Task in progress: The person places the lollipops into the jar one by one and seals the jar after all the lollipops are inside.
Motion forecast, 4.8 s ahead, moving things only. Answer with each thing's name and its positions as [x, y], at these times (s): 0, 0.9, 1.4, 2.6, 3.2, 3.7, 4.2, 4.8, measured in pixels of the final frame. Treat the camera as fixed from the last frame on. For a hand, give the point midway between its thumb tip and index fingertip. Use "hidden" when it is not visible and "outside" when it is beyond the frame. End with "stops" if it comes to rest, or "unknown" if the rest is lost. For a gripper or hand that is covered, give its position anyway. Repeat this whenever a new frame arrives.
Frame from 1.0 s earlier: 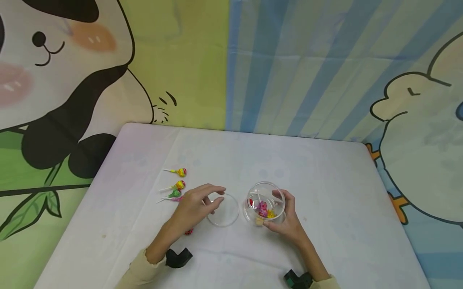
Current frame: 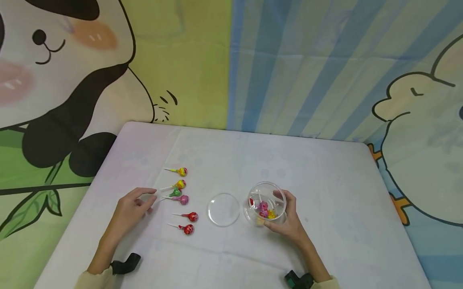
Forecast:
yellow lollipop: [182, 172] [182, 172] [181, 171] [221, 182] [259, 199] [264, 206] [266, 209] [258, 206]
left hand: [153, 196] [168, 172] [166, 173] [203, 179] [246, 194] [261, 203] [265, 206] [260, 195]

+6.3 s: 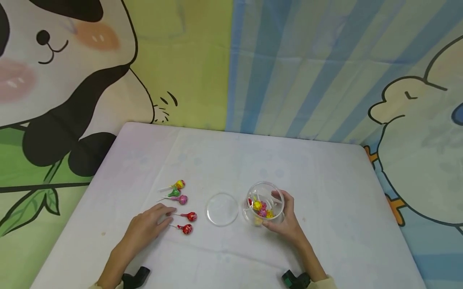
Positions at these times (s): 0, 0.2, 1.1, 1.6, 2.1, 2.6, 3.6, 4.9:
red lollipop: [190, 217] [191, 217] [196, 215] [206, 212] [235, 206] [264, 207] [267, 207] hidden
left hand: [171, 218] [172, 218] [175, 217] [184, 207] [212, 199] [245, 198] [261, 205] [208, 185]

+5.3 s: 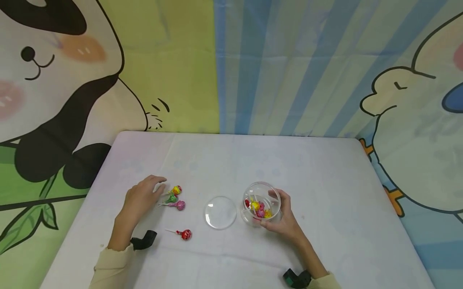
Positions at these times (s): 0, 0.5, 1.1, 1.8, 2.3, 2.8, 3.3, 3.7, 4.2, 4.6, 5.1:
yellow lollipop: [176, 190] [176, 190] [176, 190] [176, 188] [196, 187] [234, 201] [253, 206] [255, 207] [255, 206] [258, 207] [253, 208]
left hand: [163, 185] [151, 197] [156, 197] [160, 189] [178, 187] [214, 198] [240, 201] [245, 200] [251, 199] [256, 202] [256, 195]

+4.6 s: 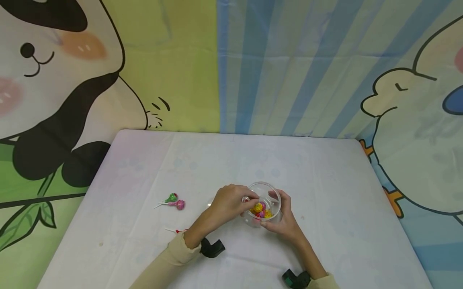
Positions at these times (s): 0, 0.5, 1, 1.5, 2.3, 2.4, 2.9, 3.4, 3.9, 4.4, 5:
red lollipop: [179, 232] [179, 232] [179, 232] [179, 232] [179, 232] [179, 232] [185, 234] [187, 222] [200, 220] [229, 204] [254, 208]
left hand: [257, 202] [257, 195] [234, 191] [184, 215] [164, 235] [165, 236] [165, 240] [167, 225] [183, 213] [210, 196] [248, 200]

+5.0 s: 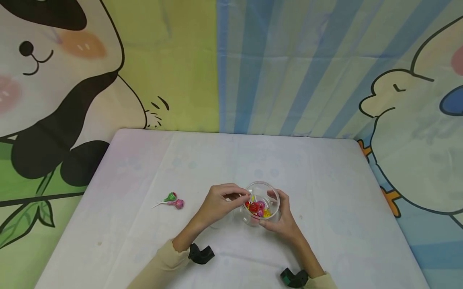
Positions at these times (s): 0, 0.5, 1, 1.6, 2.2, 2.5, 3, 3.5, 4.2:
green lollipop: [171, 197] [171, 197] [171, 197] [171, 197] [171, 197] [171, 197] [171, 197] [171, 197] [163, 188]
left hand: [247, 199] [252, 205] [253, 201] [235, 195] [189, 215] [179, 213] [155, 206] [153, 207] [146, 202]

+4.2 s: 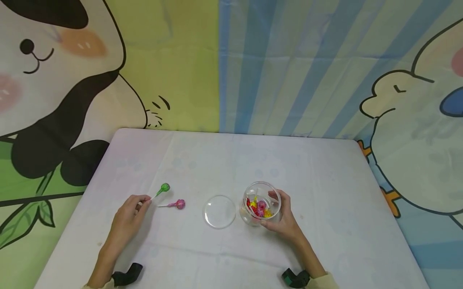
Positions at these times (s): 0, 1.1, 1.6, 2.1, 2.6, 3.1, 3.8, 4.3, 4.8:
green lollipop: [164, 188] [230, 193] [254, 202] [260, 204] [258, 207] [261, 207] [266, 206] stops
left hand: [147, 202] [210, 201] [236, 198] [249, 198] [259, 199] [261, 201] [238, 195] [184, 205] [161, 209]

